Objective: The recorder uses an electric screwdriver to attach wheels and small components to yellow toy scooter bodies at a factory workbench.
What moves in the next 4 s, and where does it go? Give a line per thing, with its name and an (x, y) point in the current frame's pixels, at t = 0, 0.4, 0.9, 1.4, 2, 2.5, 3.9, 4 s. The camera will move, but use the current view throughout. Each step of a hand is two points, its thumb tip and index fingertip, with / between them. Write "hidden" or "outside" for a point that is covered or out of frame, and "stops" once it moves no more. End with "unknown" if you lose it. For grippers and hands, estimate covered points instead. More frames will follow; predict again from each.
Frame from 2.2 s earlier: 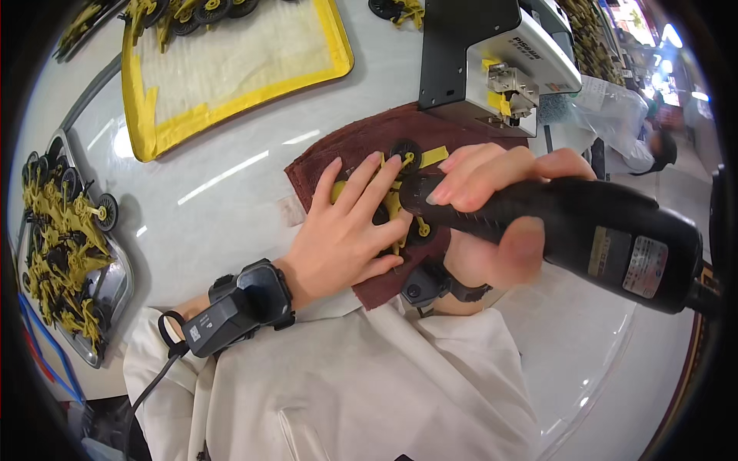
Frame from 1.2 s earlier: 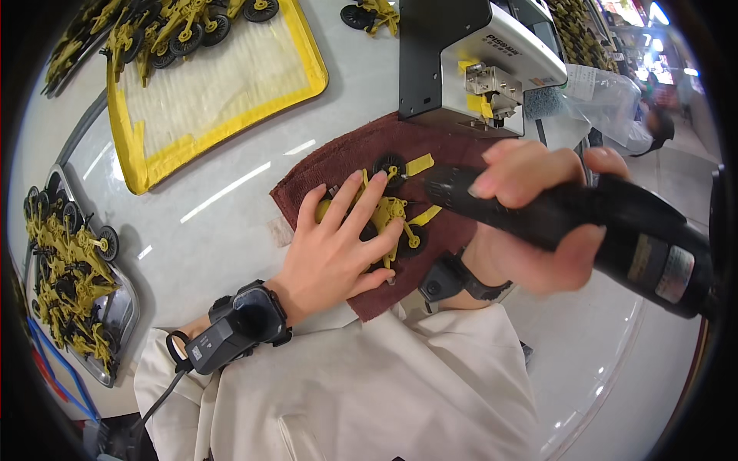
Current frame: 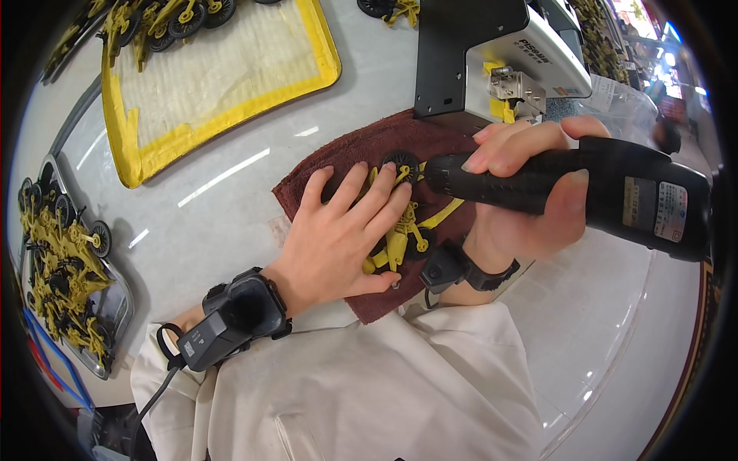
black electric screwdriver: (577, 188) (575, 195) (576, 186) (575, 171) (636, 225) (557, 332) (535, 365) (532, 363)
left hand: (389, 273)/(404, 190) (390, 265)/(404, 188) (389, 266)/(401, 186) (392, 266)/(400, 187) (386, 268)/(403, 191) (381, 265)/(396, 194) (383, 267)/(412, 213) (383, 267)/(412, 213)
right hand: (593, 186)/(567, 104) (593, 200)/(572, 109) (573, 181)/(565, 81) (592, 184)/(569, 92) (668, 238)/(656, 155) (546, 374)/(598, 281) (538, 434)/(591, 325) (534, 431)/(585, 323)

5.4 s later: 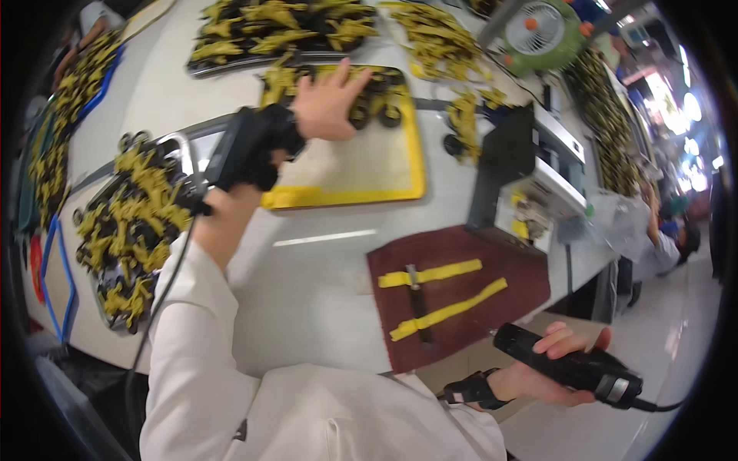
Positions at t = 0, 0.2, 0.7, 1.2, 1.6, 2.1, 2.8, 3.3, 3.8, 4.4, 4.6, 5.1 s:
black electric screwdriver: (571, 364) (577, 357) (629, 312) (599, 310) (562, 331) (551, 310) (611, 242) (552, 325) (529, 304) (609, 254) (578, 316) (561, 264)
yellow toy motorbike: (326, 98) (333, 94) (440, 288) (442, 292) (439, 292) (441, 293) (442, 293) (441, 293) (435, 293) (443, 294) stops
left hand: (347, 126)/(375, 66) (347, 113)/(368, 76) (450, 300)/(450, 258) (441, 332)/(455, 271) (428, 338)/(455, 273) (431, 336)/(456, 265) (432, 336)/(452, 260) (431, 331)/(448, 260) (428, 327)/(445, 262) (436, 333)/(447, 267) stops
right hand: (597, 396)/(609, 320) (596, 394)/(608, 322) (651, 349)/(653, 265) (624, 351)/(611, 262) (577, 390)/(585, 284) (559, 368)/(549, 270) (648, 257)/(619, 205) (565, 387)/(571, 271) (508, 374)/(514, 267) (647, 286)/(629, 221) (608, 372)/(607, 269) (578, 289)/(548, 218)

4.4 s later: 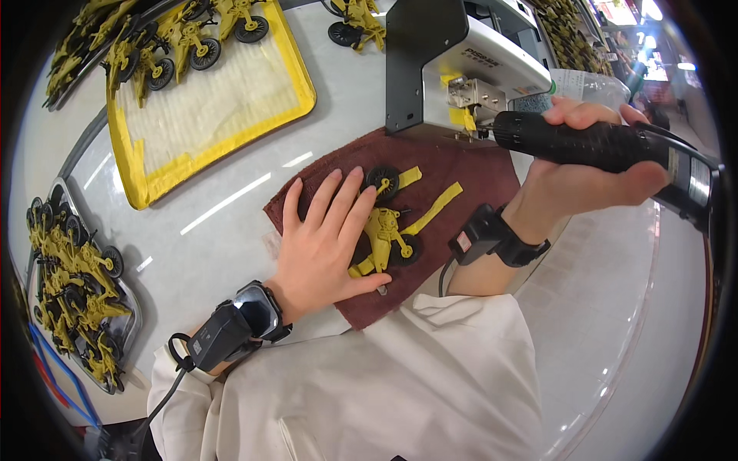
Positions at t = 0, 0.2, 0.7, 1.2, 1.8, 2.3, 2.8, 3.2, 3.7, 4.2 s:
black electric screwdriver: (605, 148) (577, 251) (541, 174) (596, 239) (541, 315) (600, 109) (547, 319) (540, 286) (568, 211) (592, 182)
right hand: (672, 209)/(623, 101) (624, 330)/(616, 179) (581, 223)/(501, 98) (646, 335)/(654, 186) (560, 382)/(587, 261) (675, 136)/(620, 70) (566, 386)/(589, 269) (547, 349)/(543, 233) (625, 264)/(575, 142) (657, 233)/(608, 118)

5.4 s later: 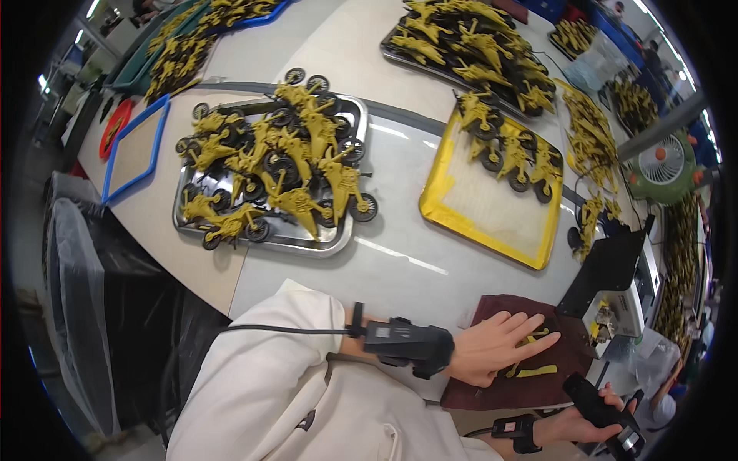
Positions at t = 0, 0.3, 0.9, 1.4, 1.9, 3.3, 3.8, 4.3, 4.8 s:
black electric screwdriver: (602, 413) (592, 401) (590, 411) (663, 356) (602, 412) (624, 398) (619, 394) (597, 415) (590, 411)
yellow toy motorbike: (521, 343) (243, 137) hidden hidden hidden hidden hidden hidden hidden
yellow toy motorbike: (474, 112) (474, 112) (472, 95) (514, 348) (516, 347) (512, 347) (516, 346) stops
left hand: (492, 370)/(549, 326) (255, 167)/(229, 121) (454, 98)/(483, 82) (493, 381)/(540, 337) (490, 373)/(536, 342) (489, 375)/(522, 350) unknown
right hand: (617, 430)/(632, 398) (606, 399)/(618, 381) (585, 396)/(607, 375) (673, 346)/(678, 332) (602, 442)/(630, 384) (641, 408)/(655, 367) (632, 390)/(637, 374) (606, 455)/(636, 401) (606, 450)/(632, 390)

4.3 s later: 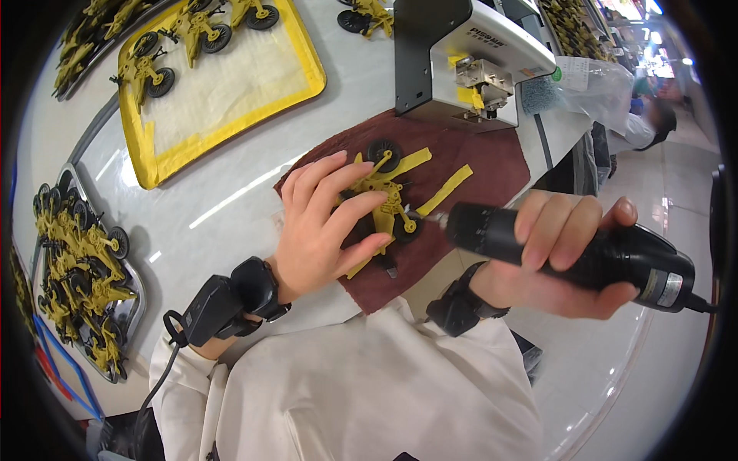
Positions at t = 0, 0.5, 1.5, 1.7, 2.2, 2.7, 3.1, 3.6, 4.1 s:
black electric screwdriver: (571, 248) (553, 246) (550, 244) (548, 244) (552, 239) (539, 190) (530, 194) (582, 247) (607, 188)
left hand: (374, 234)/(382, 195) (370, 230)/(375, 221) (368, 233)/(384, 220) (368, 234)/(386, 220) (386, 253)/(374, 165) (384, 254)/(376, 167) (385, 253)/(377, 169) (384, 246)/(376, 164) (386, 251)/(391, 175)
right hand: (629, 308)/(633, 201) (624, 303)/(613, 183) (620, 296)/(609, 182) (617, 298)/(608, 180) (605, 306)/(594, 162) (590, 229)/(521, 89) (534, 211)/(493, 91) (620, 316)/(631, 179) (642, 209)/(622, 116)

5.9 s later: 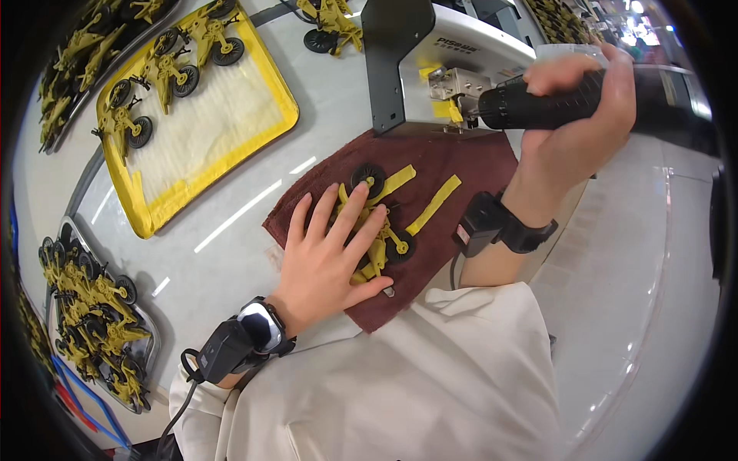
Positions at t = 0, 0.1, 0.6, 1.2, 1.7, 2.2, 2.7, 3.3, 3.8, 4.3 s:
black electric screwdriver: (594, 101) (588, 150) (534, 293) (613, 225) (519, 349) (486, 330) (571, 281) (590, 309) (608, 88) (554, 262)
yellow toy motorbike: (369, 227) (359, 227) (368, 225) (370, 226) (366, 226) (360, 223) (180, 295) hidden hidden hidden
yellow toy motorbike: (121, 119) (121, 119) (121, 119) (121, 119) (121, 119) (121, 119) (121, 119) (124, 119) (364, 225) (367, 227)
left hand: (383, 276)/(383, 214) (380, 274)/(371, 211) (380, 272)/(380, 211) (382, 273)/(385, 214) (378, 274)/(378, 210) (372, 270)/(373, 205) (214, 332)/(147, 302) (126, 153)/(114, 91) (366, 265)/(356, 187) (372, 273)/(357, 191)
right hand: (644, 85)/(609, 46) (622, 142)/(580, 74) (519, 327)/(540, 223) (668, 255)/(679, 172) (476, 383)/(547, 308) (437, 354)/(467, 267) (636, 311)/(638, 240) (615, 337)/(628, 260) (603, 53)/(595, 26) (565, 304)/(571, 183)

